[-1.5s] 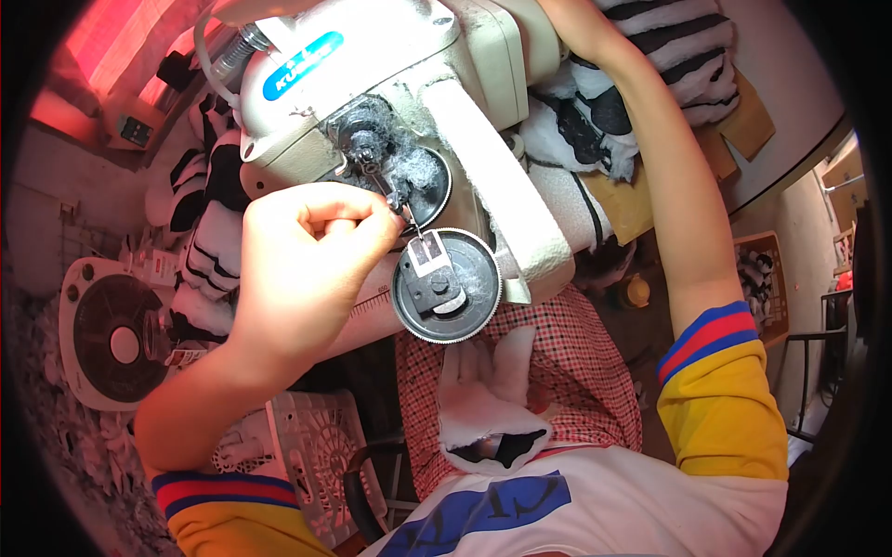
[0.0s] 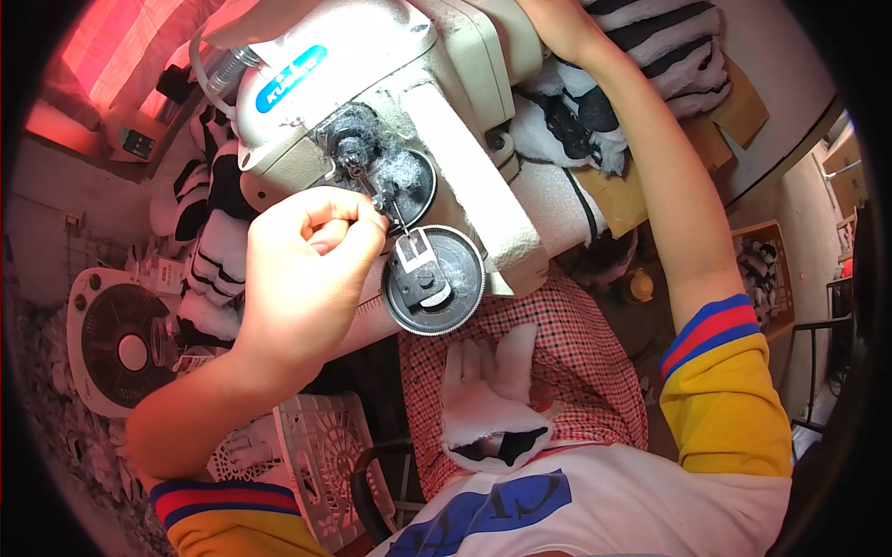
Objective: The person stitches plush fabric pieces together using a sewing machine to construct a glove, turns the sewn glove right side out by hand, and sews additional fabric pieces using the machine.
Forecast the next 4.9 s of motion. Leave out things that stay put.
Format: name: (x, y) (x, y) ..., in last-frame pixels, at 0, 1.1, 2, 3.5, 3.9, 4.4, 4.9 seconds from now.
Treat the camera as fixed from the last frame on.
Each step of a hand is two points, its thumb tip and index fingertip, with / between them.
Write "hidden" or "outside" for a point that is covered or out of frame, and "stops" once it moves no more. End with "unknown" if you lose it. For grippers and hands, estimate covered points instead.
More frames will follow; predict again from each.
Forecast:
left hand: (379, 220)/(379, 234) (373, 238)/(371, 237) (364, 232)/(358, 237) (470, 337)/(464, 334) (555, 329)/(571, 297) (557, 332)/(564, 321) (555, 329)/(575, 308)
right hand: outside outside outside (505, 198)/(497, 215) (588, 296)/(590, 293) (565, 292)/(557, 280) (630, 295)/(629, 284)

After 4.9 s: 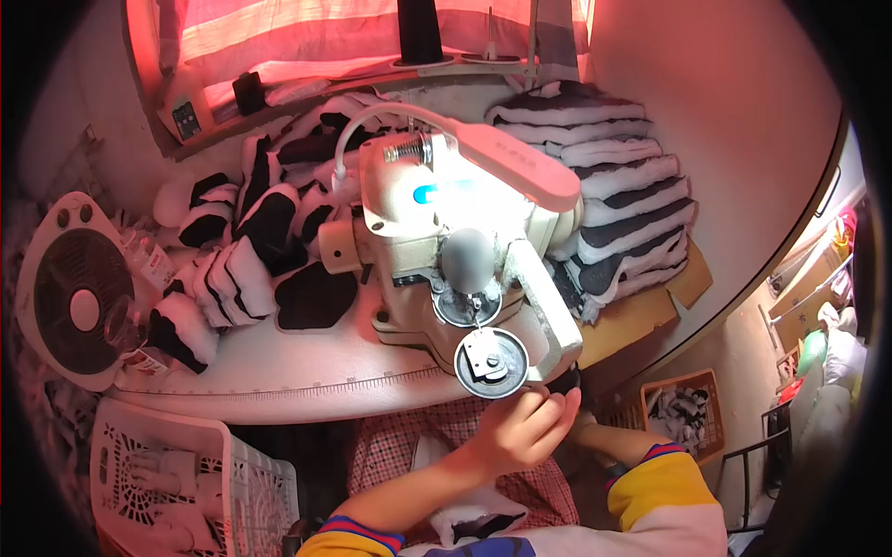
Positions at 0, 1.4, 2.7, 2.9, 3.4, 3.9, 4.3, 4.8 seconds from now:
left hand: (549, 414)/(570, 396) (551, 387)/(564, 372) (518, 421)/(542, 414) (496, 415)/(538, 417) (518, 430)/(534, 423) (497, 450)/(505, 445) (479, 441)/(482, 437) (407, 353)/(411, 341)
right hand: (568, 426)/(568, 418) (591, 420)/(575, 414) (625, 257)/(617, 249) (610, 321)/(602, 309) (586, 178)/(554, 174) (644, 204)/(629, 172) (498, 441)/(485, 410) (541, 362)/(546, 341)

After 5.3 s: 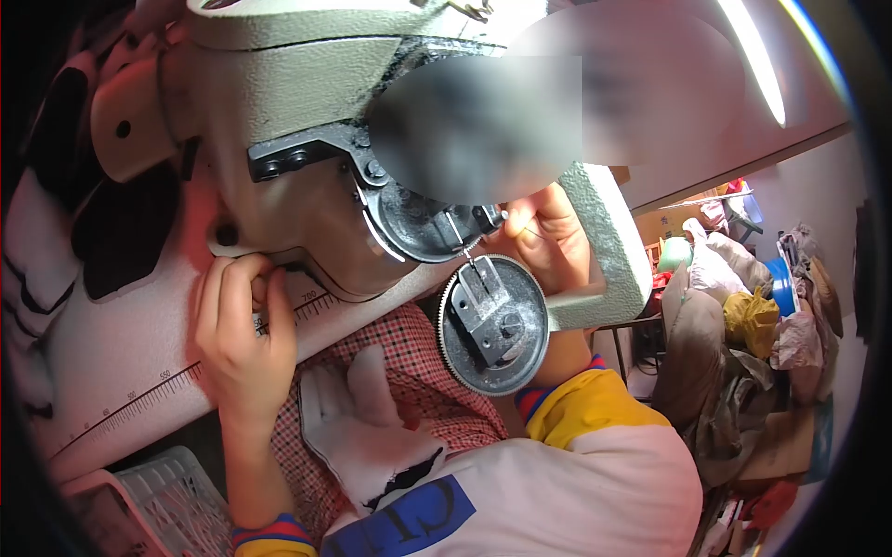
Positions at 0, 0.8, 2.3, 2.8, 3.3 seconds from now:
right hand: (510, 219)/(502, 200) (419, 248)/(434, 230) (410, 238)/(422, 220) stops

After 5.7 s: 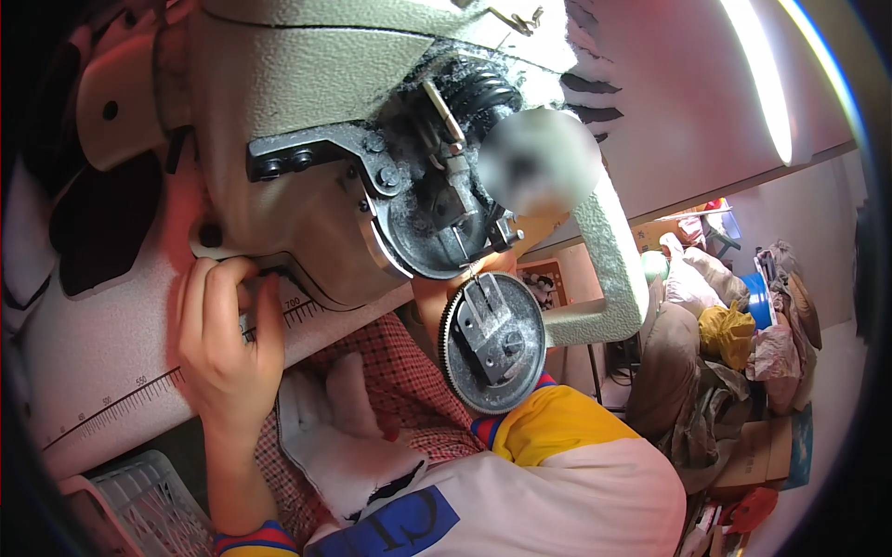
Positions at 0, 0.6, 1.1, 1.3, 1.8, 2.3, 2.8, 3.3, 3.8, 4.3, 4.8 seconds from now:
left hand: (257, 280)/(246, 270) (451, 331)/(499, 269) (442, 277)/(505, 244) (431, 260)/(490, 268) (464, 297)/(520, 277) (460, 280)/(555, 272) (437, 301)/(503, 282) (423, 247)/(500, 251) (541, 302)/(461, 284) (250, 495)/(247, 465) (265, 419)/(264, 421)
right hand: (440, 277)/(439, 257) (387, 297)/(399, 277) (423, 291)/(418, 269) (411, 256)/(395, 243) (426, 283)/(418, 263) (433, 274)/(411, 262) (438, 260)/(415, 262) (441, 263)/(420, 264) (430, 302)/(426, 270) (509, 261)/(508, 225) (397, 369)/(391, 350)

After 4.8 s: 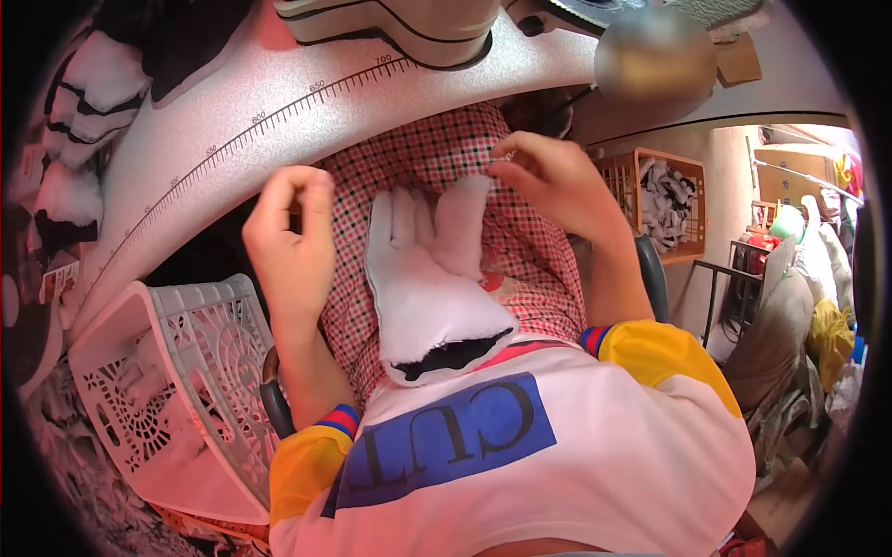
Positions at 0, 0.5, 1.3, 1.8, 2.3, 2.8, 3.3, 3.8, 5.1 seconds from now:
white plush glove with black lining: (435, 285) (438, 288) (451, 279) (475, 168) outside outside outside outside (472, 190)
left hand: (322, 178)/(322, 185) (441, 224)/(421, 182) (419, 253)/(411, 217) (452, 131)/(434, 118) outside outside outside outside (435, 166)/(429, 164)
right hand: (505, 169)/(501, 147) (465, 190)/(460, 140) (470, 264)/(466, 241) (499, 139)/(495, 107) outside outside outside outside (496, 162)/(493, 143)

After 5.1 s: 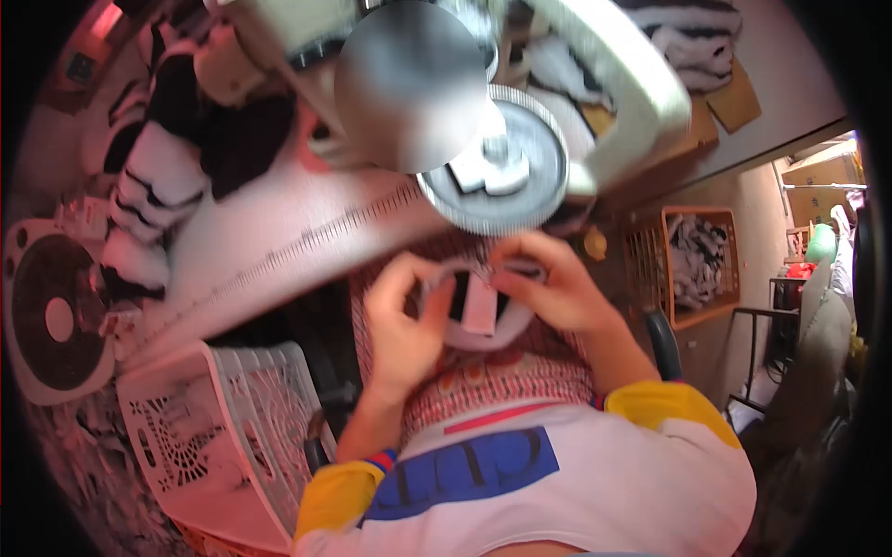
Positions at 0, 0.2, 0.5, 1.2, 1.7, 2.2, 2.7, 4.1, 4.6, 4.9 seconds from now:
white plush glove with black lining: (477, 299) (475, 328) (484, 389) (199, 533) (198, 472) hidden hidden hidden hidden hidden
left hand: (445, 284)/(440, 283) (435, 305)/(432, 309) (417, 377)/(430, 382) (215, 545)/(195, 517) (188, 510)/(179, 487) (239, 453)/(237, 435) (224, 261)/(215, 257) (431, 290)/(423, 300) (671, 321)/(671, 304) (680, 347)/(683, 329)
right hand: (492, 279)/(491, 261) (486, 315)/(485, 294) (537, 362)/(527, 374) (484, 518)/(472, 526) (458, 473)/(432, 477) (454, 440)/(431, 429) (773, 186)/(779, 170) unknown

